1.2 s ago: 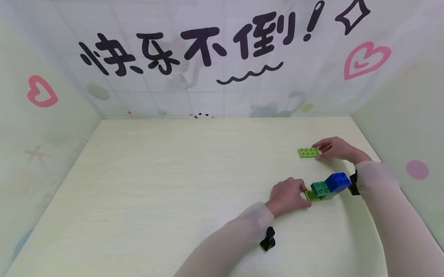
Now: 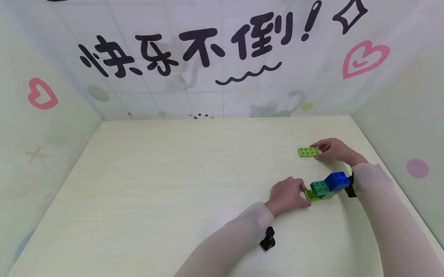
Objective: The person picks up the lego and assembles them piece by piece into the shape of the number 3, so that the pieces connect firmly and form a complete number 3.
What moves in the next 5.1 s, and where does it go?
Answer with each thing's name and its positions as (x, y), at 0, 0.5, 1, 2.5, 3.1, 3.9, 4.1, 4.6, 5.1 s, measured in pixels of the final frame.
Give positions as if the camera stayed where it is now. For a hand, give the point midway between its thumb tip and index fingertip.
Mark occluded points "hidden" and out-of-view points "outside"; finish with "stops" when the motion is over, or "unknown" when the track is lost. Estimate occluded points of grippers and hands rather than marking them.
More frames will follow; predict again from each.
lime green flat lego plate: (309, 152) (310, 151) (312, 151) (326, 154) (331, 162) (333, 171) (333, 172) (336, 175) (337, 175)
right hand: (306, 151) (307, 150) (310, 151) (326, 155) (332, 163) (334, 172) (334, 173) (337, 174) (337, 176)

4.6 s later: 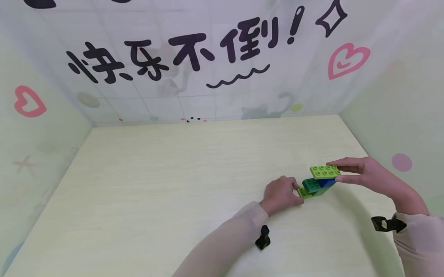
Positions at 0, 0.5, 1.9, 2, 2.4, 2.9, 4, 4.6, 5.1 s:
lime green flat lego plate: (325, 172) (326, 172) (325, 174) (325, 174) (326, 174) (326, 175) (313, 158) (305, 150) (299, 148)
green and blue lego stack: (316, 186) (316, 186) (316, 187) (316, 188) (315, 187) (318, 188) (315, 178) (310, 171) (306, 168)
left hand: (295, 195) (295, 195) (294, 194) (293, 193) (294, 188) (304, 191) (299, 179) (295, 170) (289, 167)
right hand: (326, 171) (326, 172) (324, 171) (324, 170) (331, 174) (329, 186) (317, 172) (312, 165) (308, 163)

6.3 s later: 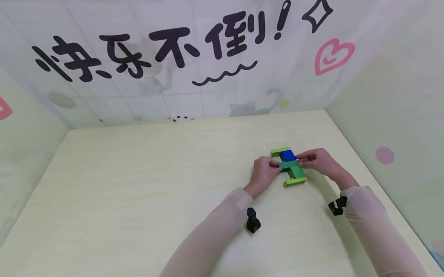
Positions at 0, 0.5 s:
left hand: (275, 166) (266, 163)

